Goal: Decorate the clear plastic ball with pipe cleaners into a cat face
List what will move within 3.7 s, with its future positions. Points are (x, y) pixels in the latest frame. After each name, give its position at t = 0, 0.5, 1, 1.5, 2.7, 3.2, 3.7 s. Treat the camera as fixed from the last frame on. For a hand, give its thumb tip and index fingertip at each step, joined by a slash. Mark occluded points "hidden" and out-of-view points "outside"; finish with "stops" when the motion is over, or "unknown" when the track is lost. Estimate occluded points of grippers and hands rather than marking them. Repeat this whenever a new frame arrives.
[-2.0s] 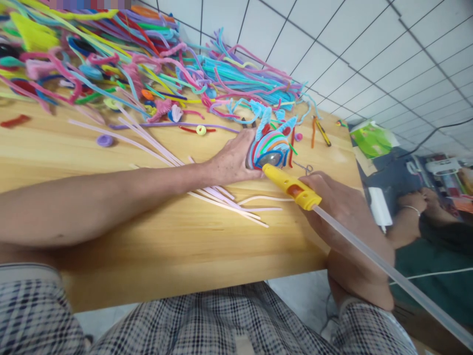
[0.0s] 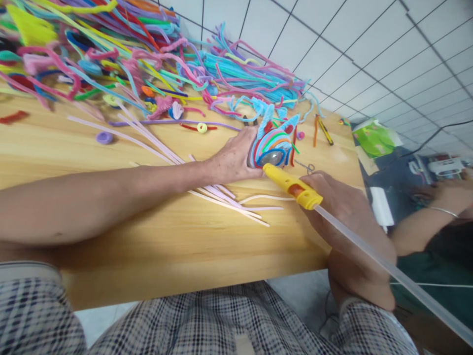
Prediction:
yellow hot glue gun: (294, 187) (296, 186) (295, 180) (300, 175) (294, 181) (294, 182) (335, 168)
right hand: (302, 196)/(292, 194) (307, 194)/(293, 193) (302, 188)/(293, 189) (305, 182)/(297, 184) (304, 186)/(294, 189) (304, 188)/(296, 190) (322, 175)/(318, 173)

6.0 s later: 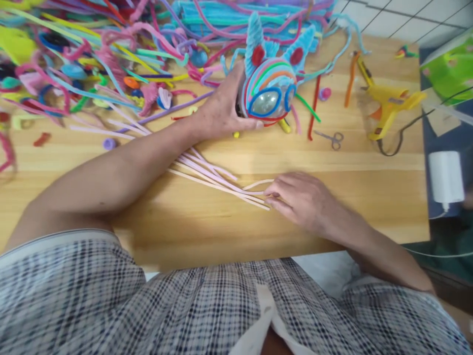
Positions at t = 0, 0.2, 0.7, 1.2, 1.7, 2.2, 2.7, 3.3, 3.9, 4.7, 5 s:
plastic ball decorated with colorful pipe cleaners and cat ears: (268, 91) (269, 91) (269, 90) (270, 92) (275, 98) stops
pale peach pipe cleaner: (272, 180) (280, 180) (274, 181) (309, 151) (322, 100) (326, 99) (323, 99) (321, 97) (322, 97) (318, 100) (319, 101)
left hand: (272, 127)/(267, 75) (267, 131)/(271, 61) (264, 131)/(268, 61) (265, 138)/(271, 76) (277, 137)/(276, 80) (276, 140)/(280, 73) (270, 142)/(281, 74) (267, 132)/(282, 77) (265, 131)/(279, 80) stops
right hand: (270, 192)/(269, 199) (278, 178)/(274, 181) (274, 178)/(273, 185) (296, 145)/(307, 137) (305, 96)/(314, 101) (298, 105)/(295, 111) (299, 103)/(293, 112) (292, 99)/(283, 106) (292, 106)/(281, 114) (283, 108)/(284, 114) (282, 106)/(287, 114)

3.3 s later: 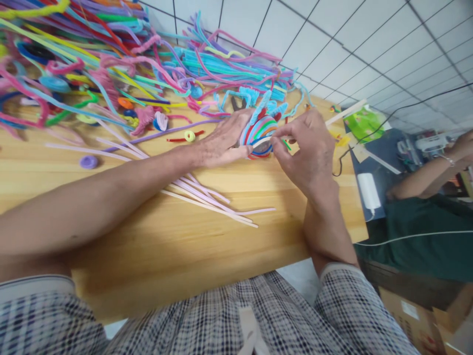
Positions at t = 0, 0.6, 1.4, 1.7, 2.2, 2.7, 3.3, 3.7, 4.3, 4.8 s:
left hand: (256, 157)/(264, 116) (254, 156)/(261, 118) (254, 155)/(263, 120) (254, 153)/(263, 119) (255, 156)/(264, 120) (254, 159)/(265, 119) (251, 159)/(264, 118) (252, 156)/(261, 121) (258, 146)/(258, 118) (258, 146)/(258, 116)
right hand: (274, 134)/(267, 138) (273, 138)/(266, 144) (267, 139)/(268, 144) (266, 138)/(270, 144) (267, 141)/(271, 145) (268, 141)/(271, 145) (264, 138)/(271, 144) (264, 139)/(271, 144) (262, 138)/(267, 140) (266, 137)/(267, 141)

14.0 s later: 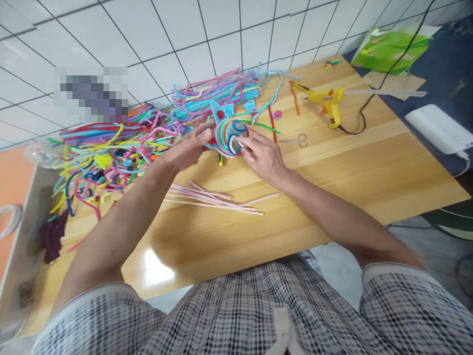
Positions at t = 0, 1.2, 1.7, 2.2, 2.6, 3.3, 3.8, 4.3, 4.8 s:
pale peach pipe cleaner: (233, 143) (244, 145) (240, 149) (238, 160) (239, 160) (241, 148) (242, 146) (244, 155) (252, 153)
left hand: (210, 130)/(220, 131) (233, 131)/(217, 121) (234, 129)/(218, 124) (234, 130)/(220, 125) (234, 130)/(218, 125) (233, 137)/(222, 129) stops
right hand: (243, 147)/(230, 141) (246, 149)/(237, 147) (243, 157)/(232, 147) (242, 158)/(231, 146) (241, 160)/(230, 143) (241, 156)/(231, 140) (242, 153)/(234, 141) (238, 152)/(231, 147) (309, 125)/(314, 122)

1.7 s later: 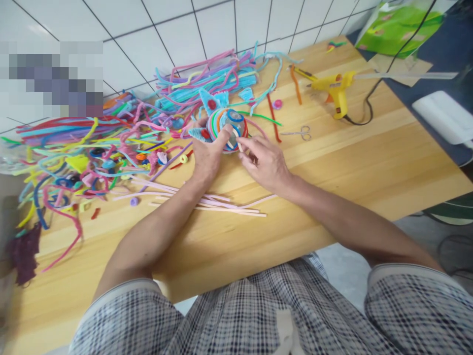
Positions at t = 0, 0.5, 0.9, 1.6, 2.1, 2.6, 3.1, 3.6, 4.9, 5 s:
yellow hot glue gun: (334, 86) (334, 86) (334, 86) (334, 86) (334, 86) (334, 86) (334, 86) (334, 86) (268, 131) (266, 133)
pale peach pipe cleaner: (239, 144) (237, 157) (237, 156) (239, 143) (241, 141) (244, 152) (252, 149) (257, 150) (257, 158) (255, 161)
left hand: (231, 122)/(212, 116) (231, 123)/(214, 117) (231, 123)/(212, 117) (231, 131)/(217, 122) (231, 130)/(217, 121) (229, 130)/(217, 118) (231, 132)/(217, 119) (233, 134)/(218, 120) (233, 136)/(221, 124) (233, 137)/(221, 126)
right hand: (242, 154)/(230, 142) (241, 155)/(228, 142) (239, 156)/(227, 138) (240, 152)/(228, 135) (242, 150)/(231, 136) (238, 148)/(229, 143) (313, 115)/(318, 112) (324, 103)/(329, 101) (271, 150)/(262, 142) (271, 153)/(259, 146)

